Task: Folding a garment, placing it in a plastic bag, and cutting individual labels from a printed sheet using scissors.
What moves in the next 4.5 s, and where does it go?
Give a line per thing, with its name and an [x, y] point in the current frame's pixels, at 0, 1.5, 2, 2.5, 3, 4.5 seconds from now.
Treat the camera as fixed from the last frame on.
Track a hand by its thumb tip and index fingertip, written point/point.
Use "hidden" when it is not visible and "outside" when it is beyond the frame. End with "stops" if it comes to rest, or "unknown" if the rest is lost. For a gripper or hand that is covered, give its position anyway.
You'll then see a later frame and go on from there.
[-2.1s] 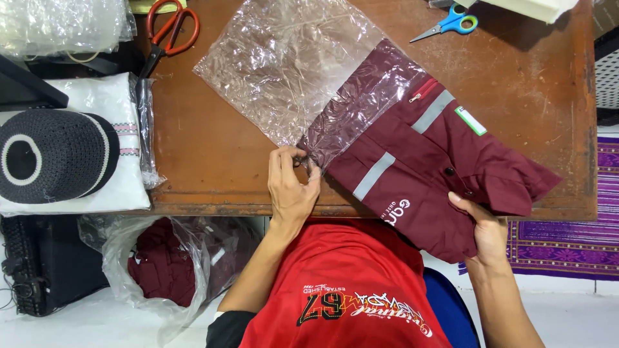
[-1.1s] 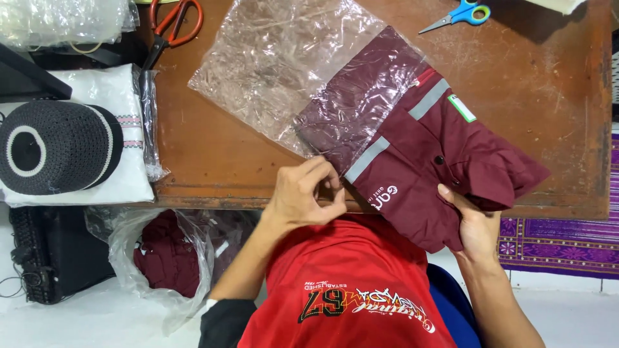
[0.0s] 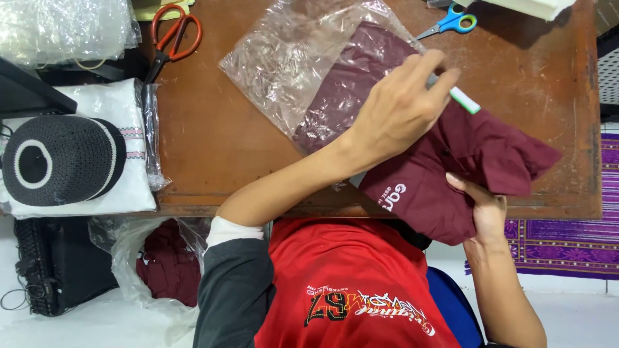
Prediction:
folded maroon shirt: [426, 135] [393, 112] [387, 114] [381, 108] [399, 106] [348, 88]
clear plastic bag: [334, 72] [332, 81] [334, 73] [347, 77] [377, 85] [346, 88]
left hand: [436, 81]/[447, 76] [355, 176]/[352, 182] [408, 116]/[426, 74] [476, 106]/[468, 100] [380, 170]/[391, 154] [362, 181]/[356, 189]
right hand: [446, 177]/[461, 158] [412, 147]/[420, 138] [408, 165]/[427, 147] [431, 160]/[430, 151] [419, 158]/[434, 147] [414, 100]/[411, 106]

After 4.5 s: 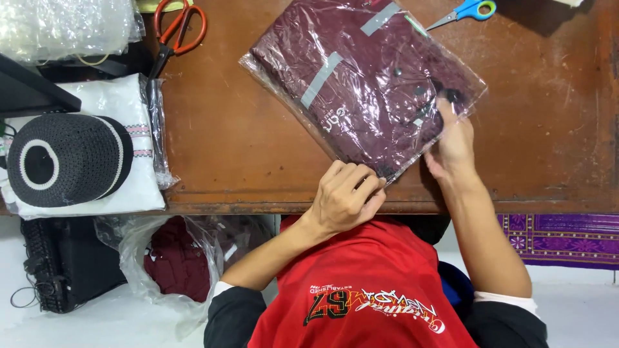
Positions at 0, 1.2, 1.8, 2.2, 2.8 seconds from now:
folded maroon shirt: [363, 82] [351, 75] [344, 73] stops
clear plastic bag: [363, 82] [348, 75] [342, 73] stops
left hand: [382, 180]/[375, 188] [435, 123]/[446, 108] [400, 128]/[404, 103] [387, 112]/[386, 63] [389, 116]/[382, 61]
right hand: [435, 94]/[429, 100] [406, 105]/[404, 111] [427, 108]/[447, 110] [440, 96]/[445, 96] [480, 93]/[483, 101]

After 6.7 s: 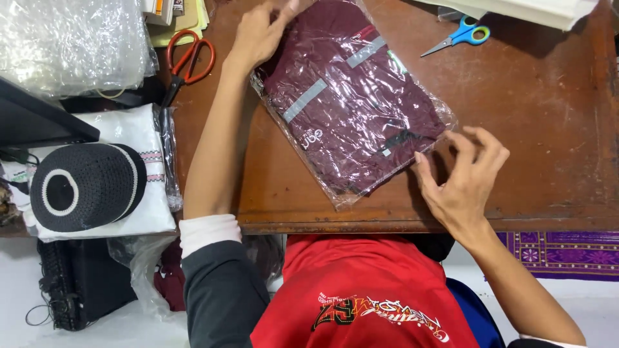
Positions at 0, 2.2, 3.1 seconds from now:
folded maroon shirt: [350, 102] [391, 149] [394, 155]
clear plastic bag: [350, 102] [391, 149] [394, 155]
printed Alpha label sheet: [527, 10] outside outside
left hand: [294, 4]/[274, 29] outside [298, 8]/[294, 0]
right hand: [416, 152]/[448, 132] outside [426, 115]/[460, 87]

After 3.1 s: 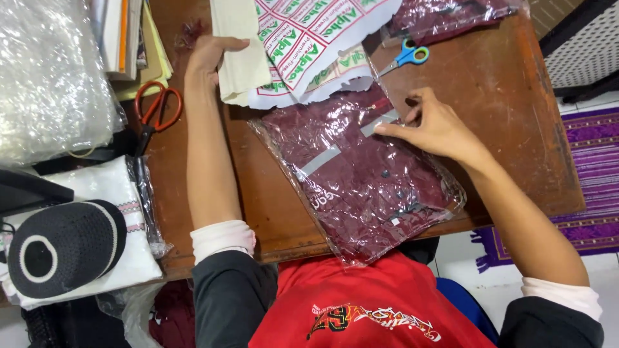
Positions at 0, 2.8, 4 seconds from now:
folded maroon shirt: [356, 169] hidden [420, 39]
clear plastic bag: [356, 169] hidden [420, 39]
printed Alpha label sheet: [300, 34] [307, 15] [294, 80]
left hand: [250, 46]/[246, 39] [397, 39]/[398, 23] [258, 134]/[232, 120]

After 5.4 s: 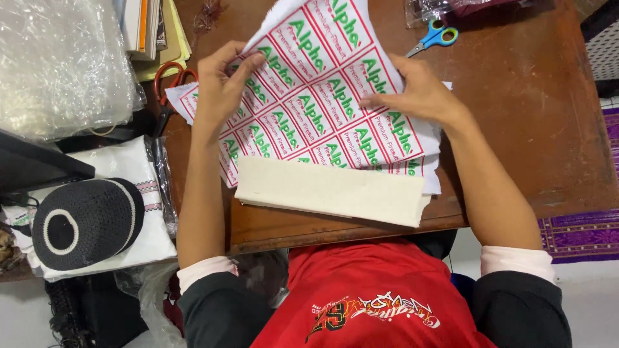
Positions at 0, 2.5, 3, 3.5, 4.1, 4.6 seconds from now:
printed Alpha label sheet: [324, 121] [332, 147] [367, 94] [350, 99] [340, 137] [375, 140]
left hand: [260, 55]/[262, 53] [279, 207]/[291, 214] unknown
right hand: [363, 106]/[366, 73] [401, 95]/[416, 64] [392, 88]/[414, 47] [377, 92]/[407, 45] [426, 123]/[438, 104] [564, 140]/[571, 145]

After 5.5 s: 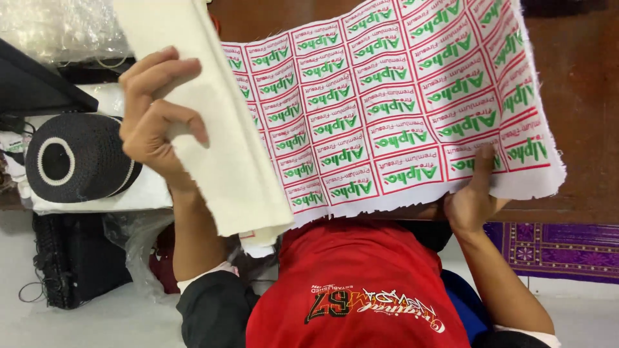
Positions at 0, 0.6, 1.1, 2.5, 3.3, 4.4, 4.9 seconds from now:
printed Alpha label sheet: [348, 121] [356, 112] [356, 107] [362, 114] [368, 99] [401, 99] [396, 100]
left hand: [196, 94]/[212, 129] [359, 106]/[350, 112] [317, 144]/[392, 121] [262, 130]/[224, 137] [278, 14]/outside [301, 72]/[287, 76] [333, 88]/[309, 100]
right hand: [487, 151]/[524, 149] [378, 176]/[390, 155] [477, 146]/[490, 136] [492, 136]/[497, 122] [388, 184]/[381, 183] unknown

